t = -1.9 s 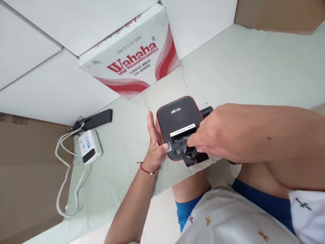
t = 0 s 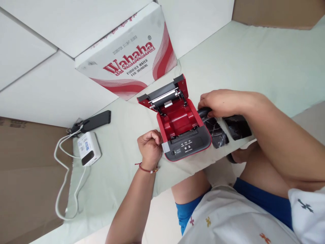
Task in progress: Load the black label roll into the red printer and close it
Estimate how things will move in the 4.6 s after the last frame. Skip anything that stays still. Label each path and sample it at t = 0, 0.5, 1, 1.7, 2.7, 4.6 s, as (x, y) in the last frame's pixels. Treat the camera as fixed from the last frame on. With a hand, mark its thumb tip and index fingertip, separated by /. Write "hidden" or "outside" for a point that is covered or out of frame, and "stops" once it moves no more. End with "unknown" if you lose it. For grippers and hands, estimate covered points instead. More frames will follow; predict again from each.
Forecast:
red and black label printer: (181, 126) (181, 126) (181, 126) (181, 126) (181, 126) (174, 126)
black label roll: hidden (206, 123) (180, 129) (181, 131) (178, 140) (180, 127)
left hand: (161, 141)/(159, 146) (161, 139)/(161, 138) (161, 134)/(159, 134) (162, 133)/(161, 134) (120, 112)/(132, 104) (168, 146)/(153, 112)

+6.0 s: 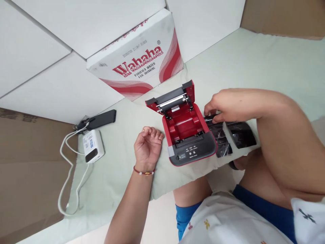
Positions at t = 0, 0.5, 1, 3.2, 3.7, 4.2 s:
black label roll: (240, 131) (231, 111) hidden hidden hidden (184, 130)
left hand: (151, 129)/(148, 136) (159, 142)/(149, 144) (161, 139)/(159, 139) (150, 154)/(164, 138) (173, 150)/(151, 117) (172, 147)/(157, 117)
right hand: (215, 116)/(210, 118) (231, 109)/(223, 107) unknown

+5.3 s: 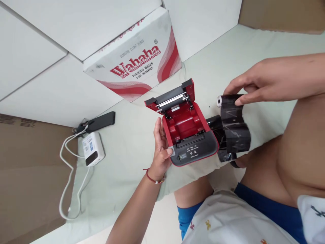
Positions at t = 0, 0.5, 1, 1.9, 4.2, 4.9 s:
black label roll: (231, 104) (242, 137) stops
black label roll: (214, 123) (217, 122) (234, 130) (186, 137) (187, 128) (186, 130)
right hand: (230, 97)/(225, 94) (220, 122)/(210, 120) (216, 111)/(213, 112) (197, 134)/(193, 141) (196, 136)/(202, 143) (190, 129)/(186, 129)

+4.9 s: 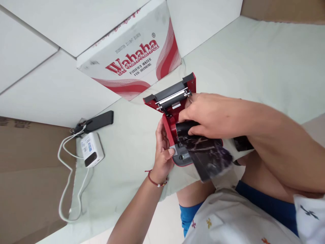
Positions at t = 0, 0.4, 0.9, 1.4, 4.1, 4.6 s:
black label roll: (243, 143) (243, 143) (233, 109) hidden hidden (186, 133)
black label roll: (188, 129) (221, 106) (214, 116) stops
left hand: (175, 148)/(165, 118) (174, 147)/(164, 117) (160, 130)/(161, 135) (163, 137)/(161, 140) (177, 147)/(157, 110) (183, 147)/(164, 109)
right hand: (191, 127)/(187, 128) (222, 106)/(213, 104) (232, 106)/(223, 104) unknown

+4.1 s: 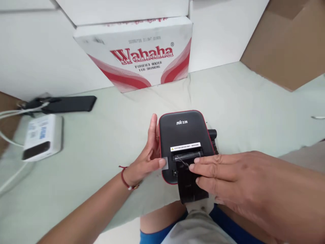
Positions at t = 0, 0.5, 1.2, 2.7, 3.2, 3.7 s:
red and black label printer: (185, 142) (184, 138) (180, 139) (180, 139) (180, 139) (177, 143)
black label roll: hidden (190, 145) (197, 130) hidden (223, 187) (223, 187)
black label roll: (212, 135) (212, 135) (212, 135) (204, 135) (189, 142) (177, 134)
left hand: (171, 161)/(157, 114) (175, 161)/(165, 116) (178, 151)/(172, 113) (173, 154)/(172, 114) stops

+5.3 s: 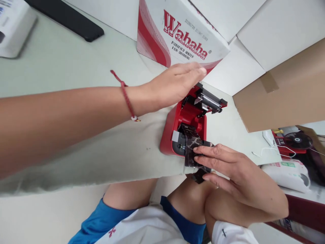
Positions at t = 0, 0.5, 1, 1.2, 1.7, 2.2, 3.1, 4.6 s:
red and black label printer: (187, 125) (194, 128) (192, 129) (188, 129) (187, 129) (186, 124) stops
black label roll: (198, 176) (198, 176) (198, 176) (198, 176) (198, 176) (198, 176) (198, 176) (190, 127)
black label roll: (189, 136) (194, 151) (194, 150) (194, 151) (196, 148) (187, 128) (221, 130) (192, 163)
left hand: (204, 70)/(206, 85) (184, 135)/(196, 134) (175, 130)/(192, 136) (177, 132)/(193, 137) (181, 139)/(192, 97) (178, 139)/(186, 91) (178, 138)/(188, 93) (179, 136)/(189, 93)
right hand: (205, 173)/(193, 161) (207, 176)/(194, 164) (205, 169)/(195, 159) (204, 158)/(194, 152) (214, 167)/(200, 157) (209, 133)/(204, 132) (222, 134)/(220, 128) (189, 128)/(180, 124)

